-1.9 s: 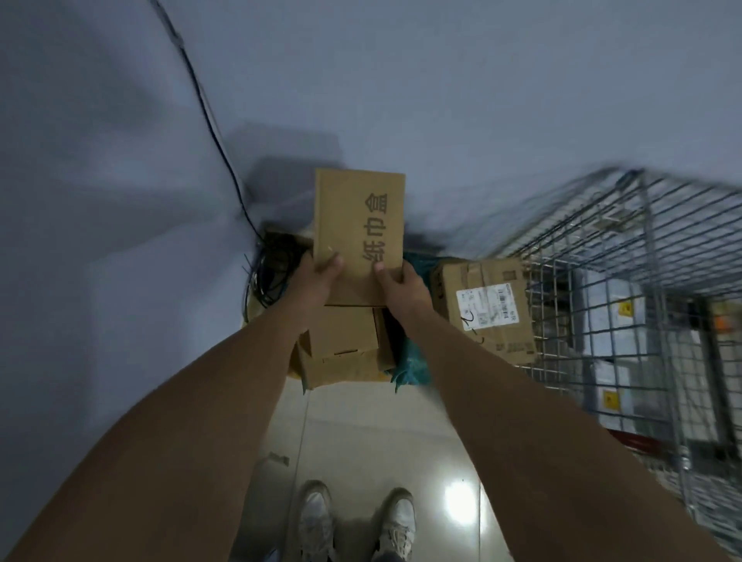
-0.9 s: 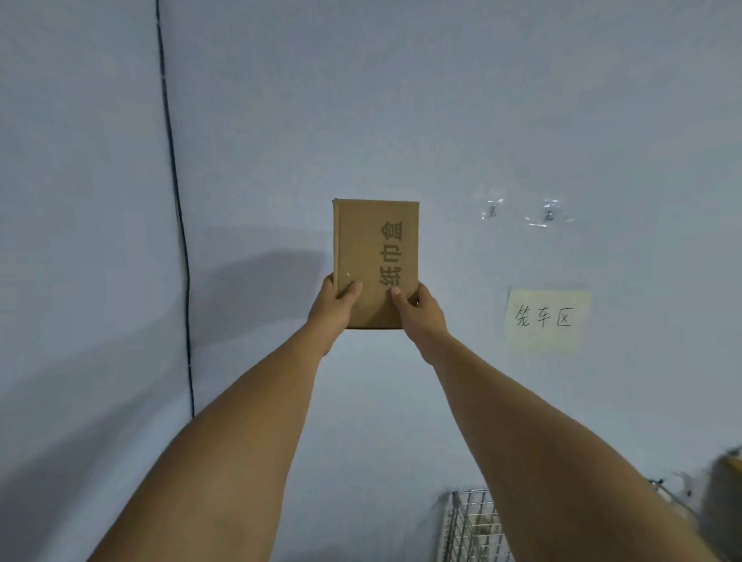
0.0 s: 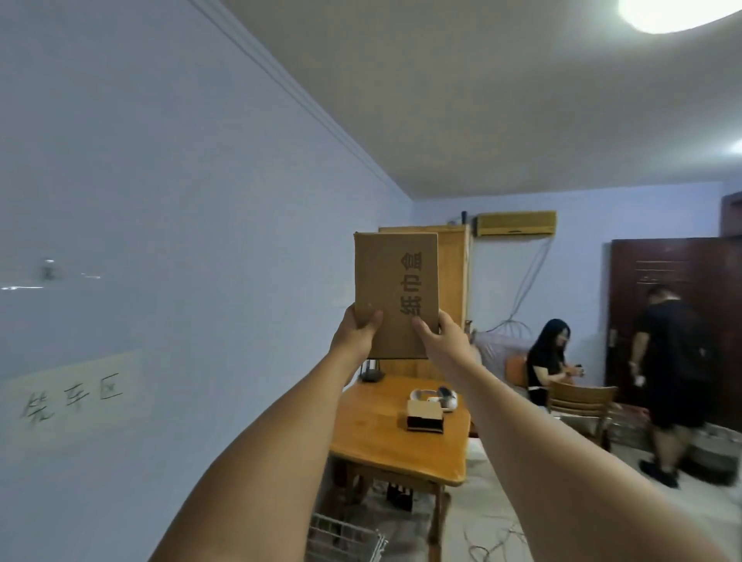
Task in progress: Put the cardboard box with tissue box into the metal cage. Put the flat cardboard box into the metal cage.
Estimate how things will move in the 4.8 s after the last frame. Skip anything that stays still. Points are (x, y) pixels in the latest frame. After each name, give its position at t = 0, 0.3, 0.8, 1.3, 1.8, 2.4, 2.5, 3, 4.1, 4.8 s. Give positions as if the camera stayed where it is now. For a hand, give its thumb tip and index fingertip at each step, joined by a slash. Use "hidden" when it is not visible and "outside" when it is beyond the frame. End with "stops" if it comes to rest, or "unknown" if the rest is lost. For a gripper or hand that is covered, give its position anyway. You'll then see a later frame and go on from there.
cardboard box printed 纸巾盒 (tissue box): (397, 294) (465, 307) (427, 305) (309, 311) (237, 382) outside outside outside outside hidden
left hand: (377, 307)/(365, 304) (449, 315)/(438, 312) (417, 308)/(403, 312) (300, 319)/(290, 320) (228, 397)/(210, 404) outside outside outside outside (195, 402)/(154, 397)
right hand: (412, 314)/(421, 309) (481, 325)/(486, 322) (435, 316)/(441, 317) (319, 321)/(319, 320) (248, 390)/(241, 393) outside outside outside outside (214, 402)/(199, 389)

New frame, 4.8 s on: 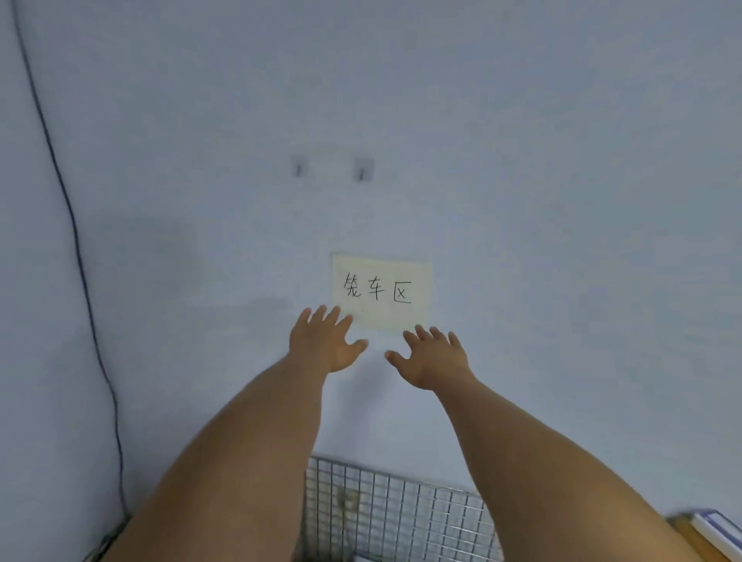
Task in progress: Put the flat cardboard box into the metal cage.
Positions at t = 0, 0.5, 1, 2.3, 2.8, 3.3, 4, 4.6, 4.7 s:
left hand: (365, 335)/(348, 309) (250, 275)/(232, 245) outside outside (93, 285)/(109, 271) (106, 395)/(116, 385) (110, 553)/outside outside outside
right hand: (389, 349)/(407, 327) (288, 281)/(318, 258) outside (25, 248)/(70, 233) (109, 277)/(148, 269) (128, 390)/(159, 386) (140, 556)/outside outside outside

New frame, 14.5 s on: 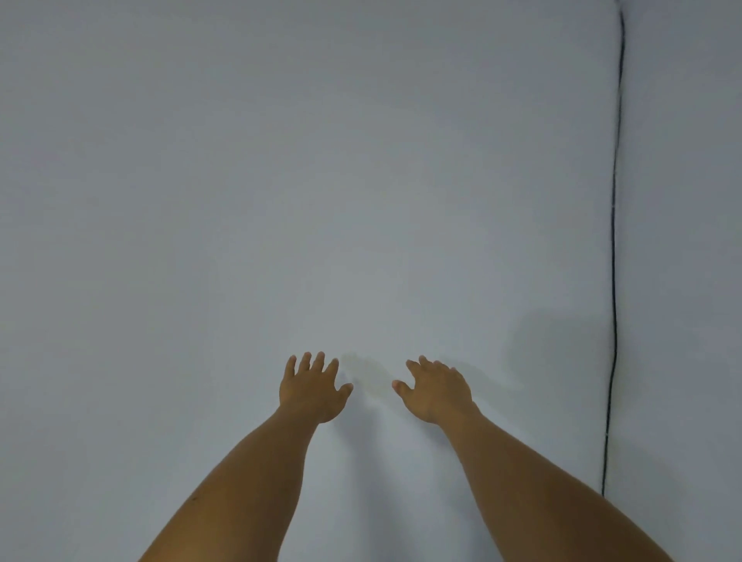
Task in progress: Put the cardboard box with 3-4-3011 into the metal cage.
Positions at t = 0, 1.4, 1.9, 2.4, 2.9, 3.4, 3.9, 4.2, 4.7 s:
yellow-taped cardboard box marked 3-4-3011: hidden hidden outside outside outside outside outside (647, 520) (665, 364)
left hand: (349, 380)/(332, 354) (711, 448)/(712, 430) outside outside outside outside outside (644, 525)/(637, 522) (703, 375)/(697, 377)
right hand: (395, 380)/(410, 360) outside outside outside outside outside outside outside outside

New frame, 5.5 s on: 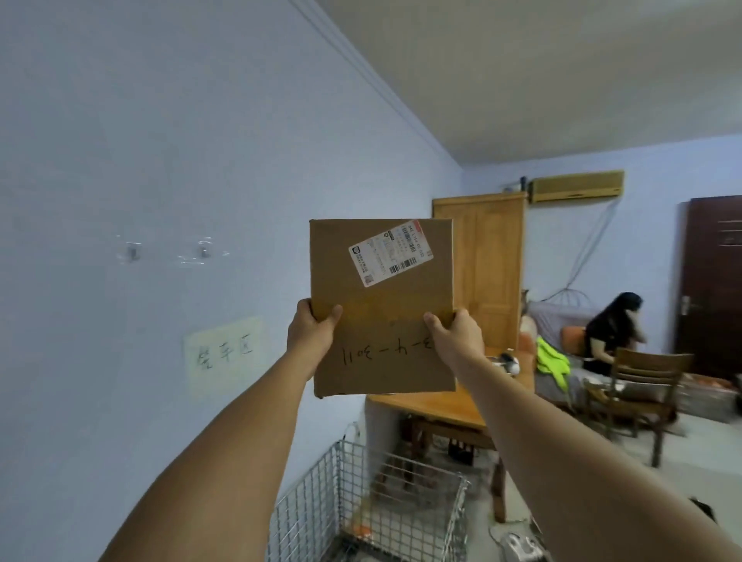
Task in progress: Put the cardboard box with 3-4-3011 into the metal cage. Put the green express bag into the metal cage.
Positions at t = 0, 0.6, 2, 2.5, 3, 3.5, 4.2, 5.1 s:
yellow-taped cardboard box marked 3-4-3011: (383, 307) (595, 287) (404, 290) (366, 380) (347, 526) outside outside (361, 499)
left hand: (338, 302)/(323, 302) (554, 280)/(539, 279) (343, 306)/(331, 310) (325, 414)/(309, 426) (329, 560)/outside outside outside (305, 439)/(281, 441)
right hand: (430, 310)/(445, 318) (648, 290)/(664, 303) (376, 300)/(380, 307) (351, 395)/(356, 403) (354, 522)/(359, 527) outside outside (313, 425)/(303, 419)

